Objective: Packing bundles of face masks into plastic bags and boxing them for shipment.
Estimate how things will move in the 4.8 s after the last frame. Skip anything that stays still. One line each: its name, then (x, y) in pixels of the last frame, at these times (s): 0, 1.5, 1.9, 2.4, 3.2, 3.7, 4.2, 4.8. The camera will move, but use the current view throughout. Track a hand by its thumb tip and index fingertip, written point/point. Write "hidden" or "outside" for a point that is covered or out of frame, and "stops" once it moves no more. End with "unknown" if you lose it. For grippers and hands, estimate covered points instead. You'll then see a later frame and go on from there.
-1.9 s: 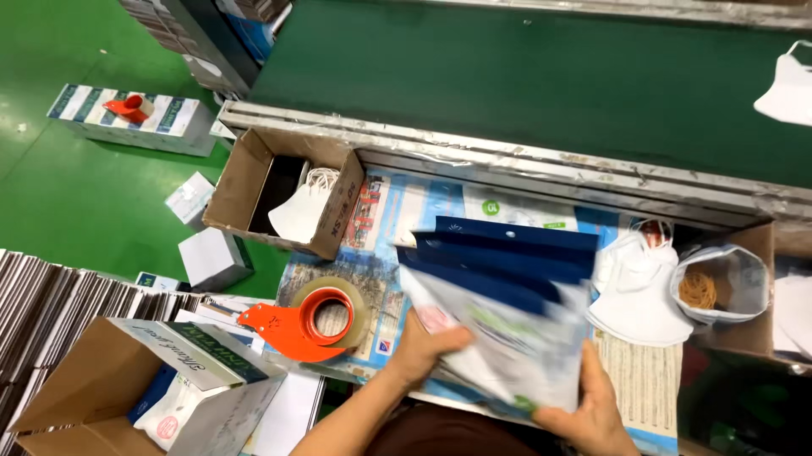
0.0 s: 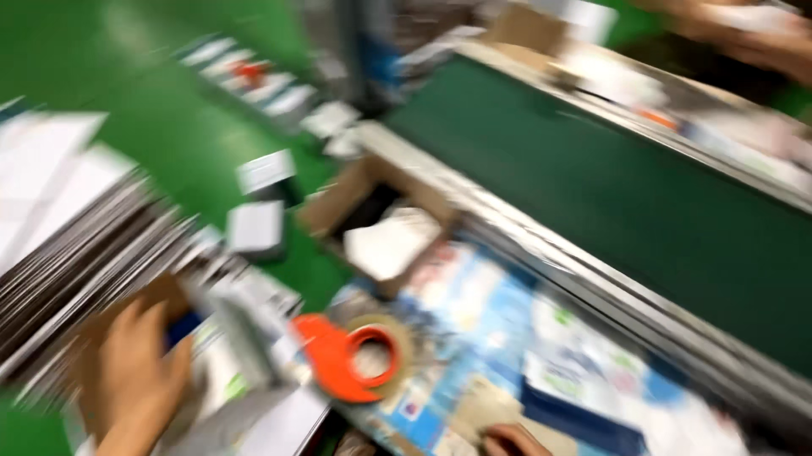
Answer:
left hand: (194, 345)/(166, 313) (508, 357)/(508, 346) (516, 359)/(517, 349) (512, 358)/(513, 347) (515, 358)/(516, 349) (509, 359)/(510, 350) (516, 362)/(517, 355) (513, 363)/(515, 357)
right hand: (490, 442)/(495, 435) (795, 309)/(806, 299) (800, 313)/(798, 296) (779, 304)/(768, 295) (744, 297)/(748, 293) (712, 296)/(727, 291) (680, 296)/(717, 265) outside

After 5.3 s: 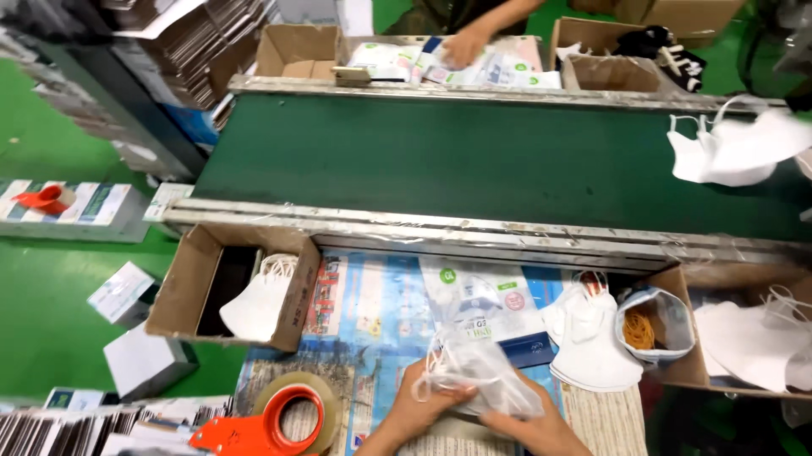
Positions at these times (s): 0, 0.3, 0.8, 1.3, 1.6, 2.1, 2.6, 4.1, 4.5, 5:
bundle of white face masks: (480, 374) (481, 407) (547, 425) outside outside (586, 397) (566, 391) hidden hidden hidden
white and blue mask bag: (482, 308) (482, 308) (482, 308) (482, 308) (482, 308) (485, 313) (481, 308) (533, 455) (532, 438) (504, 435)
left hand: (466, 392)/(464, 364) (477, 426)/(471, 377) (423, 388)/(475, 397) outside/(503, 444) outside/(530, 443) (497, 368)/(499, 362) (495, 361)/(496, 354) (558, 455)/(553, 404) (540, 416)/(527, 413) (517, 402)/(505, 402)
right hand: (496, 413)/(493, 362) (493, 409)/(492, 376) (494, 441)/(492, 405) outside/(513, 422) outside/(514, 420) (551, 406)/(540, 390) (526, 398)/(527, 375) outside/(530, 446) (548, 424)/(552, 414) (544, 455)/(548, 450)

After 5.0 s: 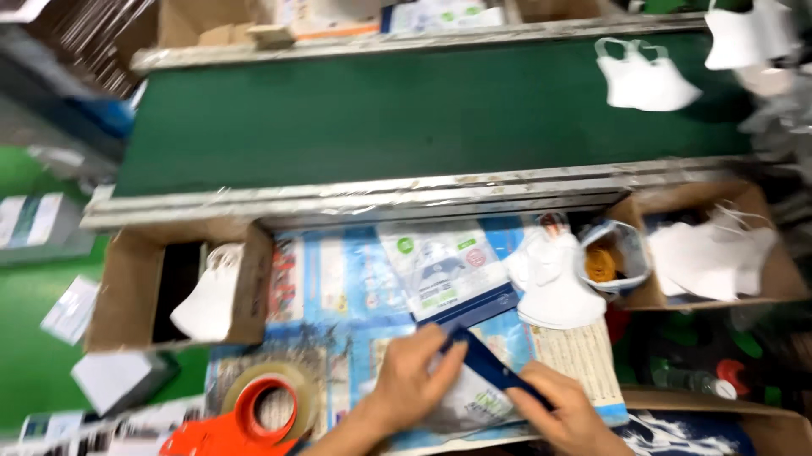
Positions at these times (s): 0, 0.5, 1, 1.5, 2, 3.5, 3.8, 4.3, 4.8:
white and blue mask bag: (469, 386) (462, 406) (481, 380) (318, 302) stops
bundle of white face masks: (647, 81) (647, 81) (647, 81) (647, 81) (647, 81) (647, 81) (647, 81) (647, 81) (518, 76)
left hand: (473, 355)/(463, 356) (486, 383)/(478, 370) (446, 367)/(442, 334) (324, 292)/(304, 261) (464, 336)/(444, 282) (398, 292)/(388, 276) (392, 287)/(383, 274) stops
right hand: (513, 397)/(517, 391) (510, 388)/(504, 368) (558, 366)/(554, 361) (509, 343)/(505, 333) (469, 145)/(484, 127) (487, 154)/(502, 128) (485, 153)/(501, 129) (473, 147)/(493, 87) (542, 110)/(542, 100)

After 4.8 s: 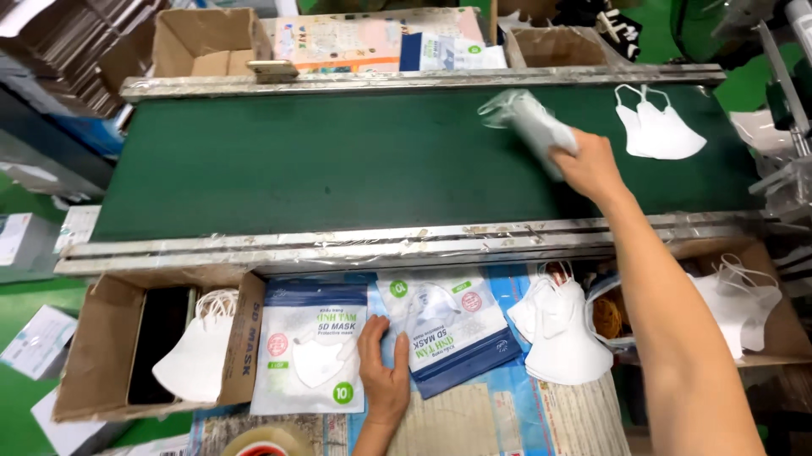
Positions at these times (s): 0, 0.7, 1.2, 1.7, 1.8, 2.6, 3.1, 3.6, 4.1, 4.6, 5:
bundle of white face masks: (539, 129) (459, 424) outside outside outside (560, 408) (559, 417) (540, 411) outside (551, 455) hidden
white and blue mask bag: (447, 327) (447, 327) (447, 327) (447, 327) (447, 327) (416, 316) (428, 312) (454, 347) (467, 359) (482, 416) outside
left hand: (401, 337)/(384, 321) (461, 455)/(449, 396) outside outside outside (413, 337)/(414, 333) (445, 351)/(445, 342) (463, 375)/(460, 365) (516, 435)/(506, 409) outside outside/(539, 448)
right hand: (553, 157)/(552, 145) outside/(487, 387) outside/(498, 446) outside/(476, 431) outside/(483, 434) (520, 414)/(509, 392) (510, 416)/(505, 386) (501, 404)/(499, 382) outside/(540, 422) outside/(509, 439) outside

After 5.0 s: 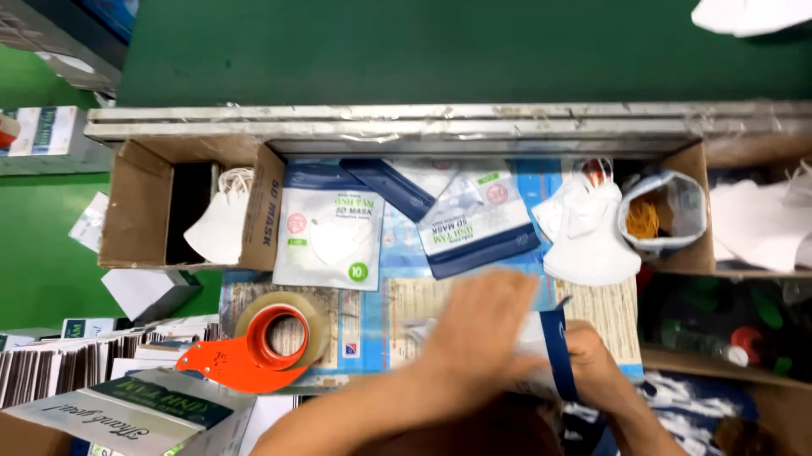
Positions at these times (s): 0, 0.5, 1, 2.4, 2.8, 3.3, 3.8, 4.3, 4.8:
white and blue mask bag: (507, 348) (507, 353) (482, 340) (328, 230) stops
white and blue mask bag: (403, 185) (403, 185) (403, 185) (461, 215) stops
left hand: (546, 369)/(538, 305) (519, 335)/(509, 324) (465, 316)/(455, 288) (301, 192)/(269, 162) (469, 302)/(474, 244) (478, 267)/(461, 218) (477, 271)/(460, 222) (473, 266)/(456, 221) (474, 273)/(470, 238)
right hand: (526, 364)/(525, 351) (527, 340)/(524, 321) (525, 350)/(520, 343) (528, 270)/(498, 241) (503, 256)/(498, 213) (499, 81)/(526, 43) (502, 88)/(534, 41) (501, 87)/(532, 42) (508, 51)/outside

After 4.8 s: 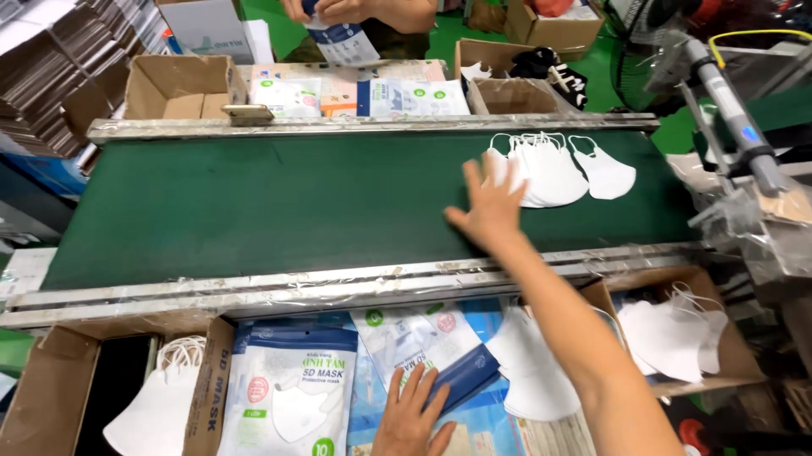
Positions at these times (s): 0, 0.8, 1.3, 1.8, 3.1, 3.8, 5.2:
bundle of white face masks: (538, 174) (446, 365) outside outside (547, 435) (548, 446) hidden
white and blue mask bag: (425, 355) (425, 355) (425, 355) (425, 355) (434, 361) (456, 389) outside
left hand: (452, 425)/(443, 386) (430, 409)/(417, 374) outside outside (457, 407)/(461, 393) (498, 445)/(497, 433) outside
right hand: (452, 214)/(476, 161) (492, 378)/(483, 347) outside outside (510, 448)/(505, 415) (504, 450)/(498, 420) outside

